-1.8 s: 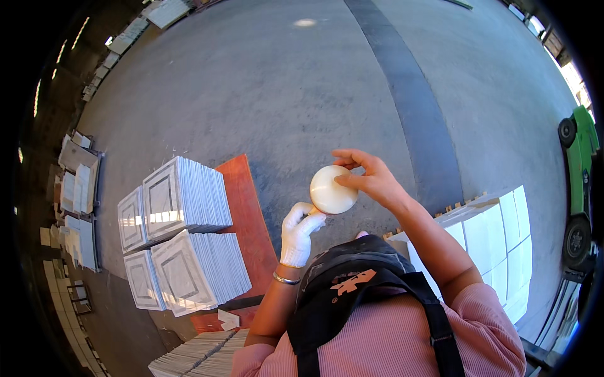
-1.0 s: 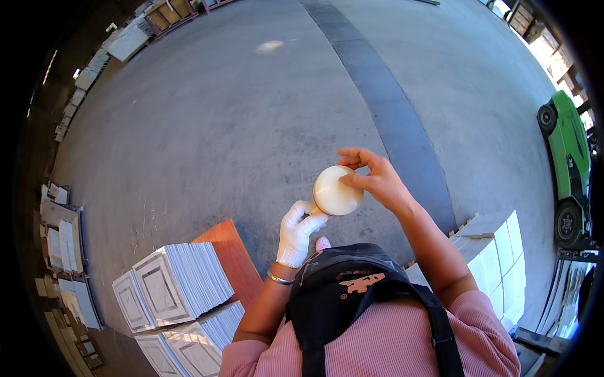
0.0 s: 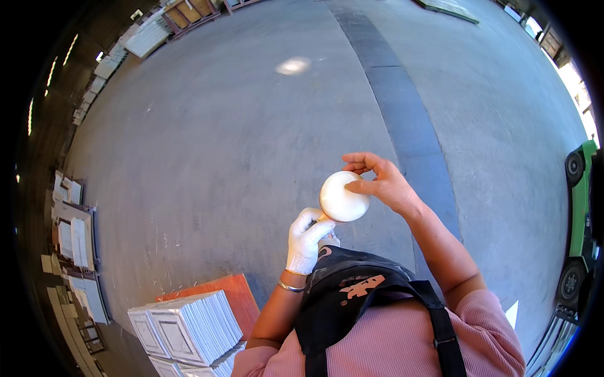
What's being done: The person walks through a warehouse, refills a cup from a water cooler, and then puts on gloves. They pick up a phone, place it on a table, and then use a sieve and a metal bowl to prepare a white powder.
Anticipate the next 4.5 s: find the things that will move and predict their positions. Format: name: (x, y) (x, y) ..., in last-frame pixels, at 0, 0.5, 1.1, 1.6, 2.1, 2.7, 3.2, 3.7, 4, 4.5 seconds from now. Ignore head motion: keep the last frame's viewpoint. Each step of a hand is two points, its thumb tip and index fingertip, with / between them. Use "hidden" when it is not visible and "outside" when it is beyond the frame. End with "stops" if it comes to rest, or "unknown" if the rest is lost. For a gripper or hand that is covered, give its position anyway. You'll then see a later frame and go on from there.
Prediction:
cream lidded mug with red stripe: (344, 196) (323, 105) (309, 44) (303, 27) (295, 8) outside outside outside outside outside
left hand: (330, 221)/(327, 220) (307, 125)/(306, 126) (300, 59)/(299, 60) (296, 34)/(296, 34) (289, 11)/(289, 12) outside outside outside outside outside
right hand: (354, 185)/(346, 160) (332, 92)/(329, 78) (315, 36)/(310, 30) (337, 17)/(337, 16) (383, 100)/(384, 104) (346, 9)/(347, 9) (366, 37)/(366, 38) outside outside outside/(342, 0)

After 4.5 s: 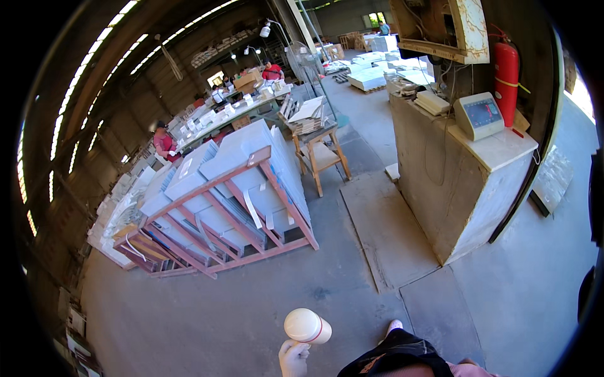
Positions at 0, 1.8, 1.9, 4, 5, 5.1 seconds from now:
cream lidded mug with red stripe: (307, 326) (342, 108) (343, 105) (341, 67) (331, 61) (331, 61)
left hand: (302, 346)/(303, 346) (336, 112)/(338, 113) (338, 108)/(340, 109) (341, 68)/(341, 68) (331, 62)/(331, 62) (331, 62)/(331, 62)
right hand: (453, 364)/(453, 365) (377, 136)/(378, 138) (380, 137)/(382, 139) (376, 79)/(376, 80) (365, 78)/(365, 79) (363, 77)/(363, 78)

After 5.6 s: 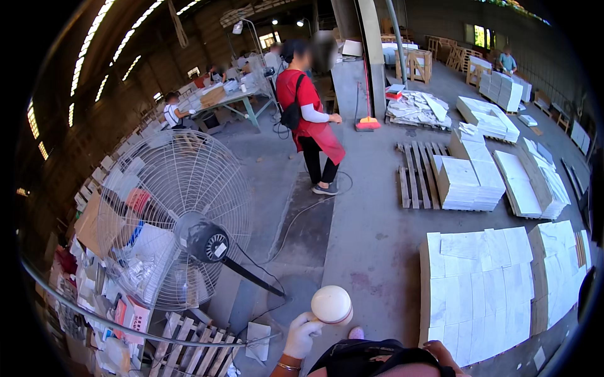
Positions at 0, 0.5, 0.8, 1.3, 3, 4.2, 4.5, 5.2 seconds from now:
cream lidded mug with red stripe: (332, 305) (338, 203) (332, 178) (304, 152) (214, 137) (155, 174) (140, 180) (120, 196)
left hand: (319, 322)/(318, 324) (332, 224)/(331, 226) (326, 197)/(326, 197) (301, 165)/(301, 164) (219, 144)/(219, 146) (160, 178)/(161, 180) (146, 185)/(146, 186) (126, 199)/(126, 201)
right hand: (425, 346)/(422, 346) (440, 304)/(438, 309) (422, 217)/(420, 216) (393, 209)/(391, 211) (300, 153)/(301, 155) (203, 168)/(203, 171) (196, 174)/(197, 176) (159, 198)/(159, 201)

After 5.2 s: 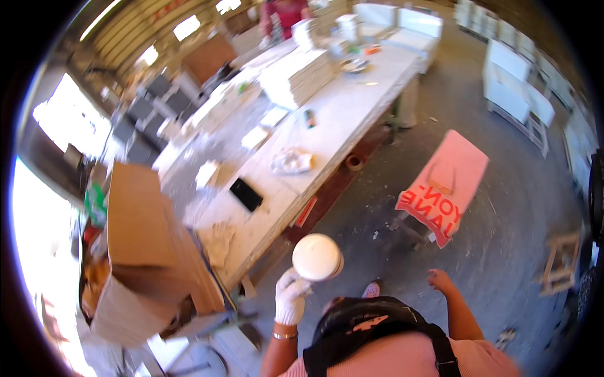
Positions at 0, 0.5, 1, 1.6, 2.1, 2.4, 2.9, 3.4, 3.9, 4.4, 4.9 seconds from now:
cream lidded mug with red stripe: (317, 257) (273, 202) (208, 196) (211, 196) stops
left hand: (306, 282)/(305, 279) (273, 227)/(276, 228) (218, 215)/(219, 214) (220, 213)/(221, 214) (218, 225)/(215, 225) (262, 257)/(260, 258) (303, 282)/(302, 285) (270, 340)/(272, 339) (250, 367)/(251, 364) (253, 348)/(257, 347) (249, 335)/(255, 334)
right hand: (429, 280)/(429, 273) (424, 248)/(423, 242) (412, 204)/(410, 200) (416, 217)/(413, 215) (405, 207)/(403, 203) (398, 198)/(396, 195) (364, 189)/(357, 186) (295, 228)/(289, 223) (233, 228)/(229, 224) (278, 195)/(278, 190) (312, 157)/(318, 151)

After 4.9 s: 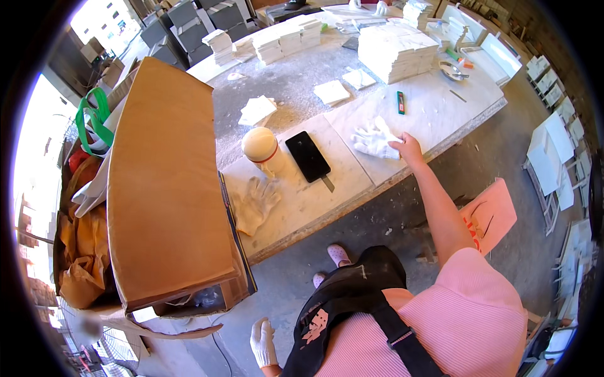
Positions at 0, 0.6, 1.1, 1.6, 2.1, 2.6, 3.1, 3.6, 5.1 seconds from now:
white knit work glove: (376, 140) (356, 241) (388, 262) (388, 275) (390, 287) (388, 278) (374, 284) (377, 278) hidden
left hand: (265, 323)/(267, 320) (311, 249)/(314, 232) (335, 268)/(332, 262) (394, 289)/(382, 289) (383, 295)/(376, 297) (388, 287)/(382, 289) (407, 283)/(398, 281) (408, 288)/(402, 292) (407, 299)/(400, 298)
right hand: (388, 146)/(395, 141) (385, 230)/(377, 218) (395, 259)/(397, 249) (394, 287)/(382, 277) (399, 291)/(393, 293) (397, 278)/(392, 282) (380, 269)/(367, 266) (372, 264)/(363, 265) (364, 303)/(358, 298)

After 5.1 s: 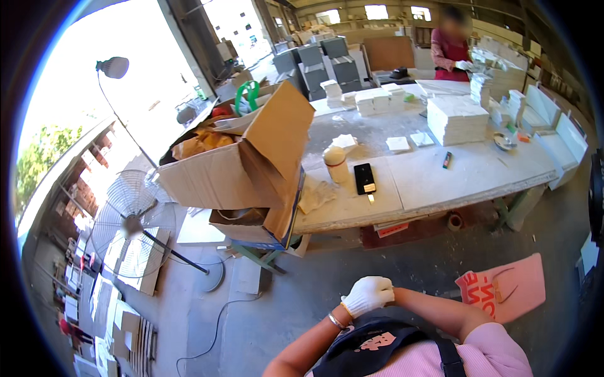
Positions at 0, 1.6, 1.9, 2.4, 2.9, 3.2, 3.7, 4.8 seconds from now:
white knit work glove: hidden (321, 281) (298, 300) (296, 307) (286, 300) (285, 301) (273, 303) (252, 270)
left hand: (391, 294)/(387, 294) (281, 278)/(280, 278) (280, 295)/(280, 296) (280, 301)/(282, 300) (273, 298)/(277, 299) (277, 294)/(279, 295) (267, 275)/(267, 286) (232, 273)/(238, 276)
right hand: (359, 300)/(358, 298) (322, 270)/(308, 270) (295, 310)/(295, 306) (294, 317)/(294, 311) (281, 314)/(283, 303) (278, 312)/(282, 300) (269, 317)/(281, 304) (243, 266)/(230, 259)

